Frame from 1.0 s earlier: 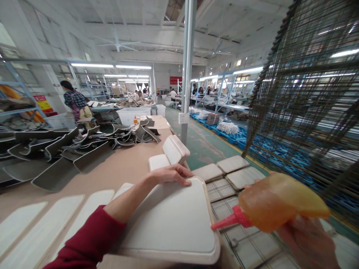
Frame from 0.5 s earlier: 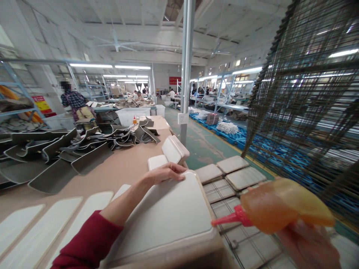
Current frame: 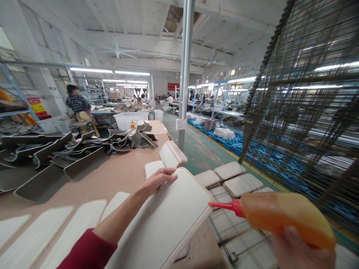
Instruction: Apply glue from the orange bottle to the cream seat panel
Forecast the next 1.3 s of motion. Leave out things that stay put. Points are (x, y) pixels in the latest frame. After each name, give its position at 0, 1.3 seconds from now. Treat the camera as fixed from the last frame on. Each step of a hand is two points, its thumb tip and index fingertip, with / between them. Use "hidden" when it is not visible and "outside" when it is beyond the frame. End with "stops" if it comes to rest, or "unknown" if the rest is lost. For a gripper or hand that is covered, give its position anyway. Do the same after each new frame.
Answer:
orange glue bottle with red nozzle: (280, 214) (237, 198)
left hand: (178, 178)/(183, 175) (166, 181)/(164, 182)
right hand: (279, 220)/(291, 204) (241, 202)/(246, 187)

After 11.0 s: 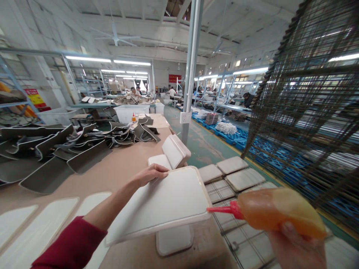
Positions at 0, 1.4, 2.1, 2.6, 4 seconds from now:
orange glue bottle with red nozzle: (275, 211) (255, 198) (242, 200) (239, 203) (230, 216)
cream seat panel: (163, 203) (171, 211) (170, 214) (172, 212) (173, 188)
left hand: (169, 177)/(173, 178) (173, 179)/(169, 178) (173, 175)/(169, 176) (174, 174)/(170, 175) (169, 163)/(166, 164)
right hand: (277, 218)/(285, 204) (255, 199)/(266, 190) (243, 202)/(250, 192) (239, 207)/(248, 193) (237, 216)/(235, 206)

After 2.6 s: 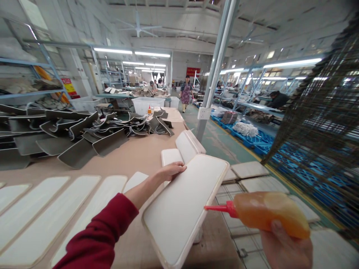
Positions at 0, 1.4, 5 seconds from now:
orange glue bottle with red nozzle: (266, 212) (252, 223) hidden
cream seat panel: (185, 205) (186, 182) (205, 183)
left hand: (190, 168)/(185, 169) (184, 157)/(181, 157) (181, 182)/(179, 181)
right hand: (267, 217)/(280, 204) (262, 225)/(259, 214) unknown

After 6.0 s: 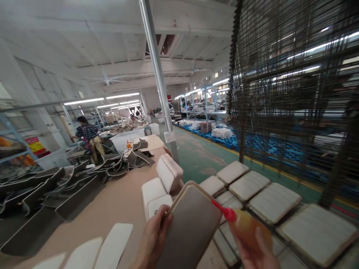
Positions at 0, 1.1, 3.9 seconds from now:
orange glue bottle with red nozzle: (248, 229) (236, 221) (218, 197)
cream seat panel: (190, 228) (186, 224) (171, 236)
left hand: (172, 214)/(172, 218) (168, 221)/(173, 223) (170, 191)/(169, 194)
right hand: (253, 225)/(246, 223) (239, 218)/(236, 216) (214, 205)/(231, 186)

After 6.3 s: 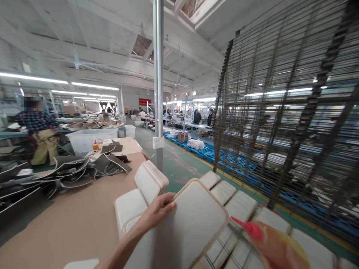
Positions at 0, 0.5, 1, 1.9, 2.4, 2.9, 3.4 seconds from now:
cream seat panel: (182, 232) outside outside outside outside outside (243, 246)
left hand: (179, 203)/(178, 206) outside outside outside outside (244, 247)/(244, 251) (223, 205)/(224, 206)

